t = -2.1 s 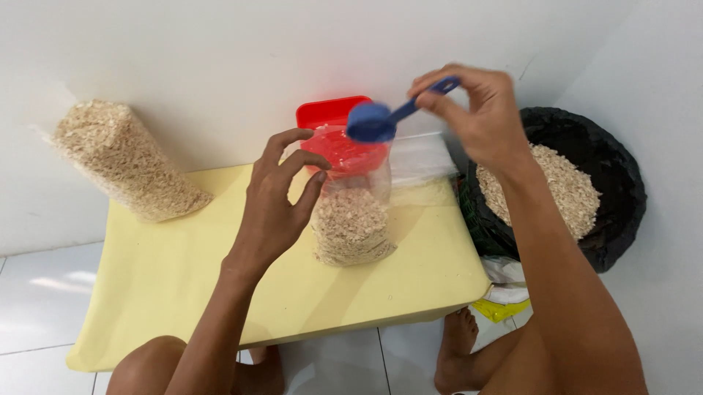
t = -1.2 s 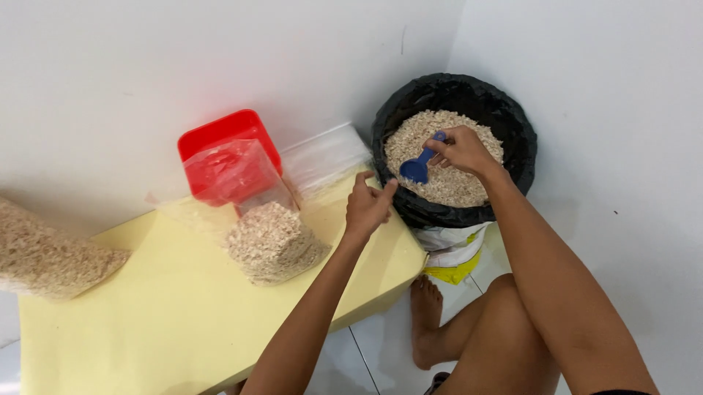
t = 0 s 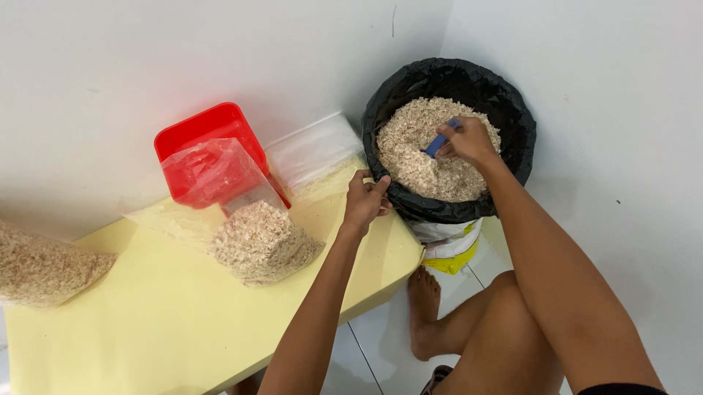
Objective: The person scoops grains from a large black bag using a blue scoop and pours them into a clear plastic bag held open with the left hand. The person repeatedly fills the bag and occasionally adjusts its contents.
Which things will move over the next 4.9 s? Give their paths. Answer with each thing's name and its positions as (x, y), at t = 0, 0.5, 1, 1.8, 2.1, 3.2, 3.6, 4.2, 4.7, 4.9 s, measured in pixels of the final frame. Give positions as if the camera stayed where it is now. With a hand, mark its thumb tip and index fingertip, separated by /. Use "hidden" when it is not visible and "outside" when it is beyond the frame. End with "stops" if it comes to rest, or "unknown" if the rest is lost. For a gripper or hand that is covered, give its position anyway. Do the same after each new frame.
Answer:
blue plastic scoop: (433, 147) (441, 137) (445, 137) (448, 120) (436, 110) (155, 186) (140, 211) (122, 229) (321, 47) (425, 109)
left hand: (386, 179)/(376, 177) (388, 179)/(376, 177) (386, 180)/(375, 178) (371, 184)/(357, 173) (293, 236)/(295, 227) (57, 288)/(62, 289) (58, 287)/(66, 289) (59, 284)/(71, 283) (38, 286)/(6, 260) (115, 298)/(91, 271)
right hand: (441, 125)/(442, 134) (465, 115)/(463, 124) (470, 114)/(464, 123) (475, 100)/(466, 107) (467, 93)/(457, 98) (129, 147)/(139, 148) (120, 195)/(131, 186) (104, 204)/(111, 200) (351, 18)/(350, 26) (455, 90)/(454, 99)

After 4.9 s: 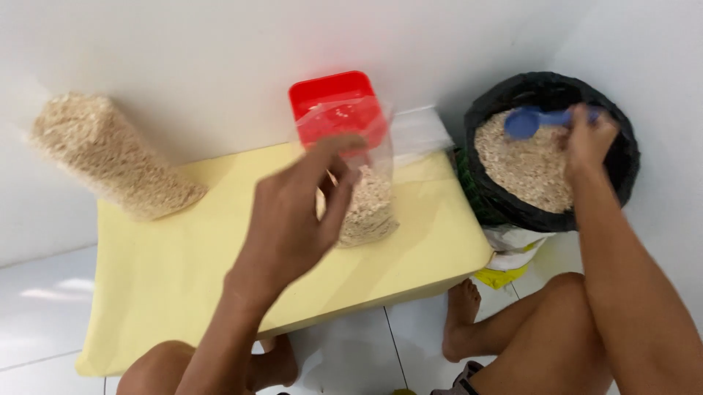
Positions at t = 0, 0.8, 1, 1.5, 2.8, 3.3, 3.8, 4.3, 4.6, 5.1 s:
blue plastic scoop: (543, 120) (549, 149) (568, 140) (533, 165) (529, 163) (535, 156) (540, 166) (546, 119) (473, 60) (345, 128)
left hand: (353, 178)/(360, 146) (493, 170)/(470, 142) (489, 175)/(470, 144) (486, 175)/(468, 145) (483, 173)/(465, 144) (485, 182)/(462, 155) (486, 211)/(480, 189) (301, 162)/(299, 129) (260, 132)/(252, 112) (285, 143)/(271, 126)
right hand: (581, 109)/(576, 116) (563, 138)/(557, 144) (581, 142)/(574, 138) (544, 160)/(538, 158) (563, 149)/(550, 154) (571, 148)/(556, 150) (575, 153)/(562, 155) (589, 110)/(575, 107) (518, 41)/(502, 43) (348, 87)/(349, 97)

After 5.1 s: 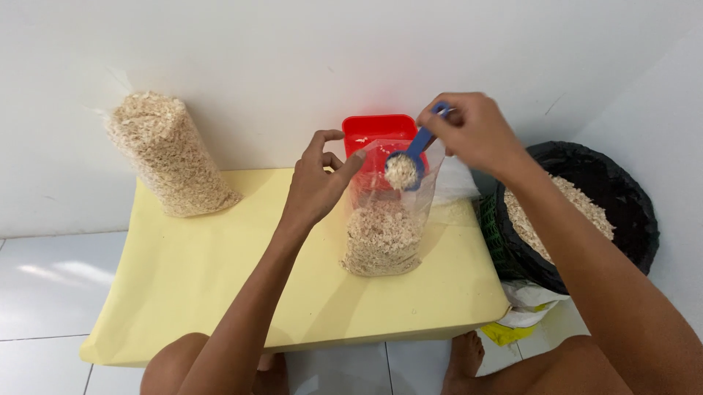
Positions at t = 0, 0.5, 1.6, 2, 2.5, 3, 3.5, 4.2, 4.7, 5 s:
blue plastic scoop: (415, 151) (403, 163) (601, 206) (554, 195) (581, 191) (555, 206) (548, 203) (555, 201) (562, 200) (582, 193)
left hand: (360, 157)/(343, 139) (344, 170)/(358, 150) (456, 195)/(464, 183) (524, 213)/(499, 197) (515, 209)/(504, 185) (510, 210)/(500, 187) (507, 209)/(499, 187) (503, 210)/(495, 189) (508, 217)/(493, 196) (531, 233)/(529, 217)
right hand: (427, 116)/(424, 125) (412, 135)/(410, 145) (630, 206)/(622, 207) (578, 181)/(572, 184) (600, 185)/(592, 185) (563, 196)/(555, 206) (584, 196)/(572, 205) (592, 195)/(573, 198) (600, 196)/(581, 197) (619, 194)/(608, 195)

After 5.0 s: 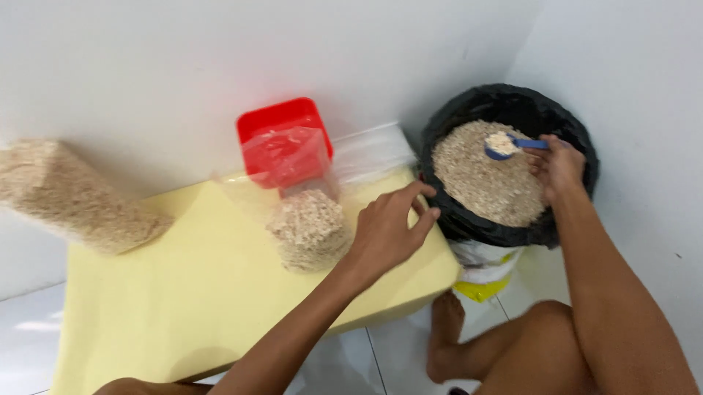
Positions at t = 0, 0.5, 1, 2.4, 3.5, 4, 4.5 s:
blue plastic scoop: (515, 144) (482, 111) (253, 111) (199, 215) (452, 112) (434, 194) (434, 194)
partly filled clear plastic bag of oats: (301, 204) (301, 204) (292, 221) (271, 225) (255, 235) (289, 214) (297, 200)
left hand: (429, 217)/(428, 198) (183, 195)/(194, 179) (177, 221)/(187, 217) (173, 205)/(182, 203) (160, 217)/(144, 179) (279, 277)/(264, 217) (286, 268)/(270, 211)
right hand: (551, 137)/(542, 140) (527, 100)/(510, 99) (301, 61)/(294, 65) (230, 170)/(230, 174) (473, 101)/(468, 95) (372, 218)/(370, 168) (315, 265)/(310, 211)

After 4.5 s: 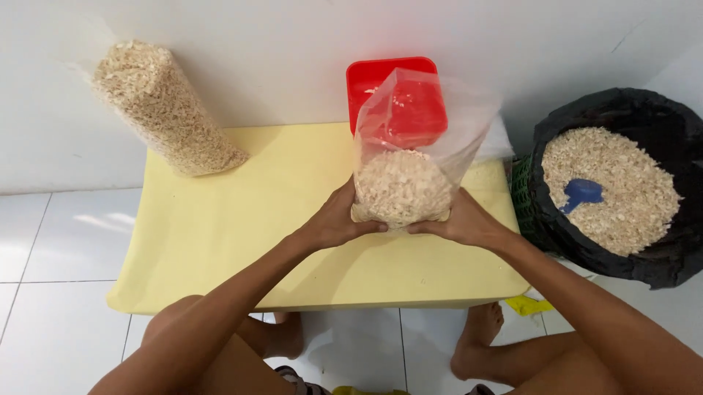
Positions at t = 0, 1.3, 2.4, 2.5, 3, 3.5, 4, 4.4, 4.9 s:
partly filled clear plastic bag of oats: (408, 165) (398, 167) (389, 175) (391, 173) (386, 176) (387, 176) (385, 171) (388, 171) (389, 165)
left hand: (385, 233)/(375, 170) (382, 230)/(364, 195) (368, 235)/(353, 207) (369, 234)/(352, 206) (362, 235)/(352, 192) (360, 236)/(353, 191) (357, 234)/(350, 187) (358, 232)/(352, 185) (360, 233)/(338, 187)
right hand: (410, 237)/(413, 180) (411, 225)/(416, 184) (416, 226)/(418, 192) (427, 212)/(427, 175) (405, 123)/(392, 83) (374, 107)/(365, 90) (367, 91)/(349, 79) (341, 104)/(348, 110) (525, 36)/(521, 29)

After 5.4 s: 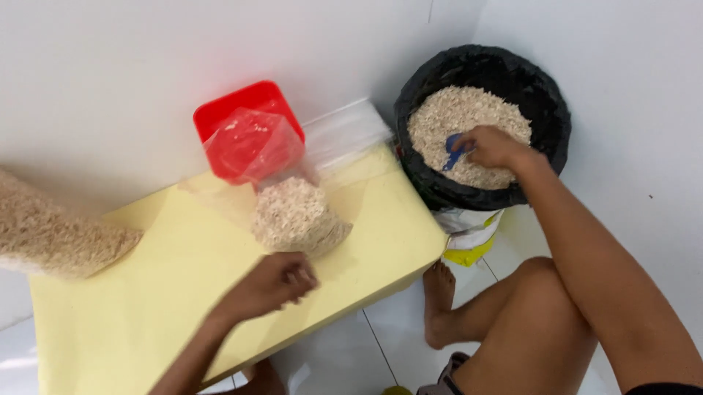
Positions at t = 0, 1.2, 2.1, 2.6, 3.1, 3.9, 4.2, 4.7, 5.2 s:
blue plastic scoop: (455, 150) (491, 125) (480, 153) (466, 138) (466, 140) (465, 127) (483, 110) (463, 105) (344, 62)
partly filled clear plastic bag of oats: (285, 191) (285, 191) (285, 191) (285, 191) (285, 191) (285, 191) (285, 191) (285, 191) (291, 204)
left hand: (310, 279)/(309, 277) (410, 151)/(394, 149) (410, 154)/(398, 155) (408, 155)/(398, 157) (407, 155)/(399, 157) (405, 153)/(391, 153) (407, 172)/(405, 156) (188, 219)/(194, 208) (197, 231)/(202, 229)
right hand: (469, 156)/(455, 149) (487, 114)/(487, 117) (478, 122)/(479, 142) (486, 124)/(481, 127) (491, 130)/(486, 130) (495, 124)/(489, 123) (520, 113)/(513, 109) (502, 106)/(490, 101) (418, 39)/(402, 36)

